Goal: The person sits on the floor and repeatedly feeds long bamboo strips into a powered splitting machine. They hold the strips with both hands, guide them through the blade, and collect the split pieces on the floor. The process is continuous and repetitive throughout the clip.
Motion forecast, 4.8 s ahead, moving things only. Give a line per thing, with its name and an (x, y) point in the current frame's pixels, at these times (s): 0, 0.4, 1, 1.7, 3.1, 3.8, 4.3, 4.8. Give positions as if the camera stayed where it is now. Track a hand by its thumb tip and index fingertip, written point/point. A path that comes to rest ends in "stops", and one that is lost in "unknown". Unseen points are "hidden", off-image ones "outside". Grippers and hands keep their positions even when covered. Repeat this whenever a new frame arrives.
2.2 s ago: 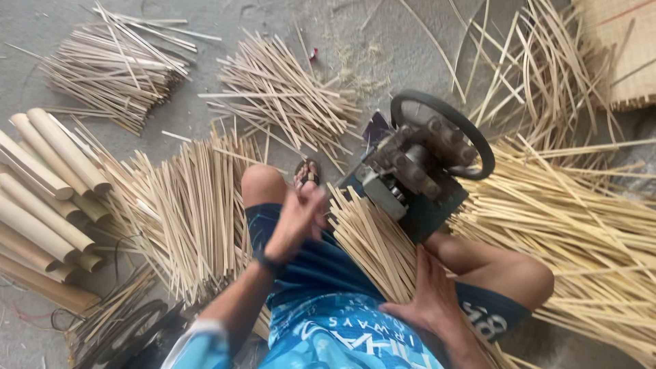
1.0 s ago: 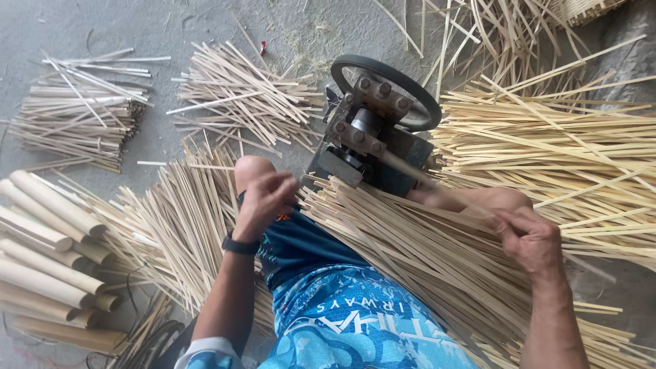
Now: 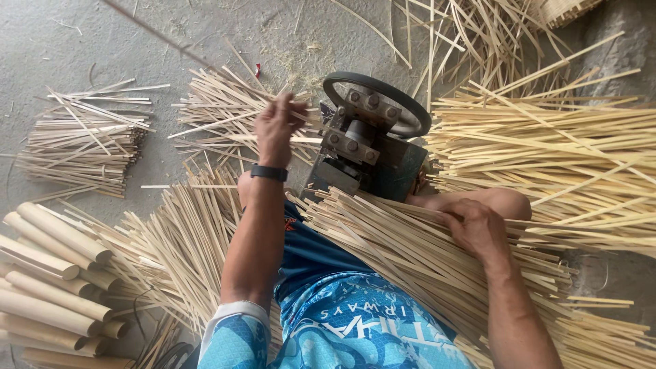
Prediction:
bunch of thin split bamboo strips: (205, 65) (224, 79) (239, 77) (229, 71) (314, 138) (226, 92) (262, 100) (254, 97)
single bamboo strip: hidden (458, 221) (498, 218) (180, 54) hidden hidden hidden hidden
left hand: (286, 95)/(295, 97) (252, 105)/(265, 101) (285, 111)/(290, 111) (271, 96)/(280, 96) (329, 83)/(331, 85) (260, 112)/(274, 121) (290, 122)/(297, 127) (283, 121)/(288, 128)
right hand: (439, 218)/(440, 211) (463, 226)/(463, 223) (462, 203)/(464, 203) (441, 218)/(436, 206) (414, 176)/(418, 149) (497, 208)/(504, 210) (454, 194)/(468, 204) (420, 220)/(422, 215)

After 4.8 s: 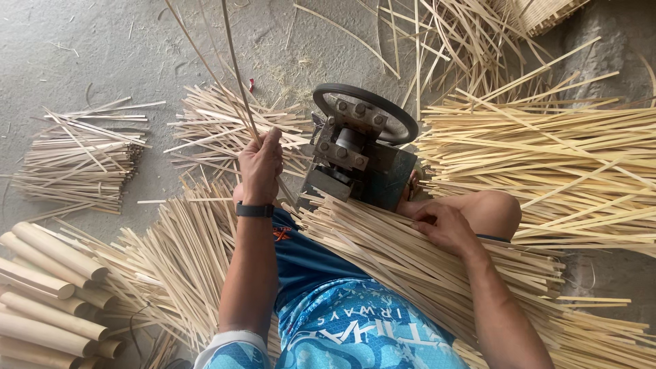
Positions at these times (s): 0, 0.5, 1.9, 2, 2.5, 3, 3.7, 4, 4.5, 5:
bunch of thin split bamboo strips: (244, 108) (237, 106) (247, 108) (247, 109) (247, 105) (230, 84) (197, 90) (217, 95) (223, 94) (228, 94)
single bamboo strip: hidden hidden (449, 226) (451, 228) (455, 207) (168, 71) hidden hidden hidden hidden
single bamboo strip: hidden hidden hidden hidden hidden hidden (493, 205) (447, 200) hidden hidden
single bamboo strip: hidden hidden hidden hidden hidden hidden hidden hidden (486, 210) (410, 180)
left hand: (273, 130)/(278, 137) (267, 130)/(272, 135) (275, 135)/(278, 141) (275, 135)/(279, 141) (282, 128)/(287, 127) (265, 109)/(275, 114) (231, 111)/(243, 116) (248, 115)/(258, 123) (256, 117)/(264, 125) (260, 118)/(266, 132)
right hand: (412, 223)/(414, 219) (474, 207)/(477, 204) (447, 229)/(445, 225) (449, 229)/(450, 226) (433, 203)/(438, 193) (415, 221)/(418, 217) (470, 195)/(472, 191) (421, 199)/(425, 190) (456, 204)/(458, 200) (413, 200)/(420, 189)

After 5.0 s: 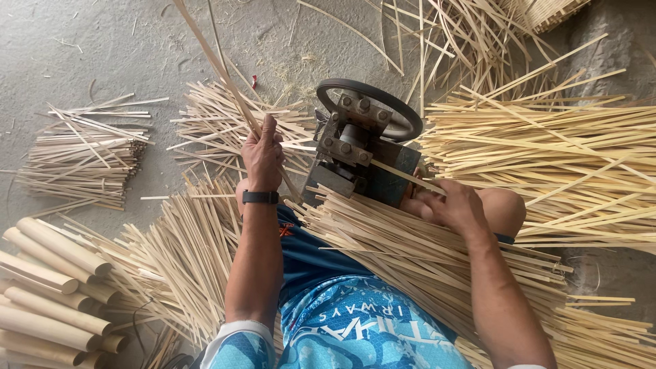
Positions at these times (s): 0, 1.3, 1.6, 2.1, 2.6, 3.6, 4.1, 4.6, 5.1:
bunch of thin split bamboo strips: (236, 94) (230, 92) (237, 94) (232, 91) (237, 91) (239, 91) (251, 82) (192, 81) (201, 78)
single bamboo strip: hidden (466, 214) (482, 218) hidden hidden hidden hidden hidden hidden
single bamboo strip: hidden hidden hidden (461, 225) (457, 198) hidden hidden hidden hidden
single bamboo strip: hidden hidden hidden hidden hidden (460, 200) (171, 54) hidden hidden
left hand: (267, 118)/(273, 131) (264, 119)/(269, 131) (269, 121)/(273, 132) (265, 118)/(271, 129) (272, 119)/(276, 131) (276, 115)/(281, 121) (277, 106)/(285, 110) (227, 103)/(240, 102) (227, 110)/(244, 109)
right hand: (418, 200)/(424, 189) (439, 234)/(451, 214) (467, 223)/(470, 217) (447, 224)/(444, 222) (413, 187)/(417, 171) (421, 184)/(423, 181) (413, 221)/(414, 214) (467, 201)/(468, 195) (606, 178)/(606, 181)

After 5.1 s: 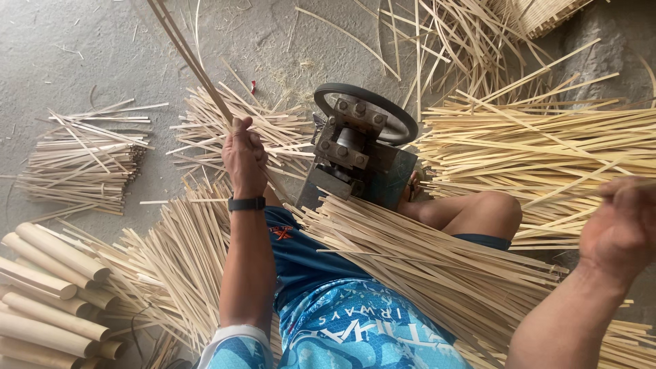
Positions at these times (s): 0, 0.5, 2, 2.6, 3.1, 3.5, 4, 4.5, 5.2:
bunch of thin split bamboo strips: (210, 90) (472, 126) (233, 117) (250, 97) (210, 105) (234, 122) (213, 111) (195, 111) (231, 111)
single bamboo strip: hidden hidden (491, 215) (201, 79) hidden hidden hidden hidden hidden
single bamboo strip: hidden hidden hidden hidden (478, 205) (402, 179) hidden hidden hidden
single bamboo strip: hidden hidden hidden hidden hidden hidden hidden (460, 222) (411, 183)
left hand: (234, 120)/(250, 119) (408, 206)/(417, 205) (269, 140)/(279, 142) (287, 118)/(297, 122) (251, 117)/(261, 124) (282, 124)/(283, 132) (252, 114)/(261, 115) (238, 120)/(254, 119) (282, 123)/(285, 123)
right hand: (599, 187)/(599, 190) (453, 178)/(451, 165) (465, 204)/(465, 199) (424, 221)/(420, 212) (430, 190)/(434, 184) (423, 193)/(424, 186) (427, 226)/(429, 221) (446, 216)/(450, 215) (432, 193)/(434, 190)

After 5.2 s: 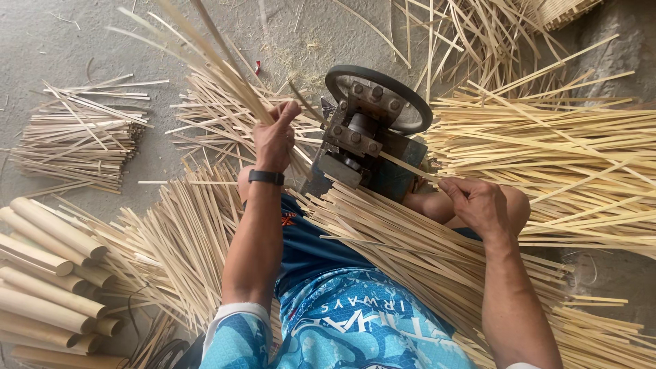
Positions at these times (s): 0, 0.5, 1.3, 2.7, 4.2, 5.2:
bunch of thin split bamboo strips: (236, 87) (255, 73) (151, 63) (205, 94) (211, 96) (232, 100)
single bamboo strip: hidden (420, 213) (445, 196) hidden hidden hidden
left hand: (290, 104)/(292, 103) (308, 103)/(310, 95) (182, 59)/(193, 67) (241, 106)/(253, 107) (246, 105)/(258, 104) (271, 115)/(281, 121)
right hand: (442, 184)/(443, 181) (430, 217)/(429, 214) (421, 186)/(423, 180) (457, 197)/(461, 198) (436, 228)/(439, 224) (476, 205)/(487, 222)

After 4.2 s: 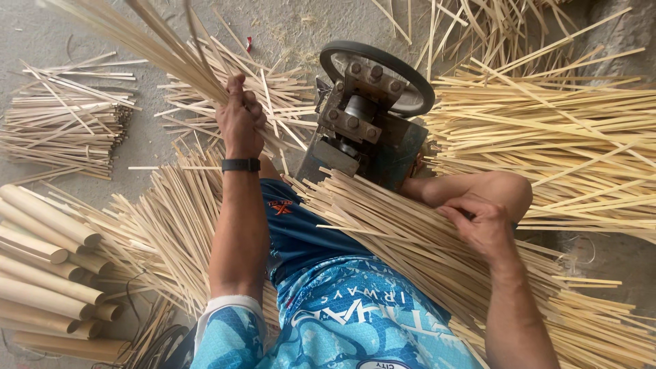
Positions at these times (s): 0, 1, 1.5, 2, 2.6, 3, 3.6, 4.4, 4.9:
bunch of thin split bamboo strips: (190, 67) (214, 72) (242, 53) (225, 71) (170, 58) (188, 81) (104, 74) (173, 30) (199, 59)
single bamboo strip: hidden (514, 202) (419, 153) hidden hidden hidden hidden hidden hidden
single bamboo strip: hidden hidden hidden hidden hidden hidden hidden (573, 166) (487, 184)
left hand: (230, 77)/(244, 77) (258, 89)/(270, 96) (294, 71)/(301, 76) (282, 73)/(287, 78) (202, 83)/(208, 93) (211, 99)/(211, 98) (173, 94)/(181, 94) (235, 80)/(259, 83) (255, 89)/(265, 93)
right hand: (437, 212)/(441, 207) (481, 187)/(491, 205) (435, 174)/(435, 171) (420, 205)/(420, 201) (429, 196)/(428, 190) (421, 192)/(423, 189) (426, 147)/(449, 131) (607, 138)/(592, 143) (474, 168)/(472, 168)

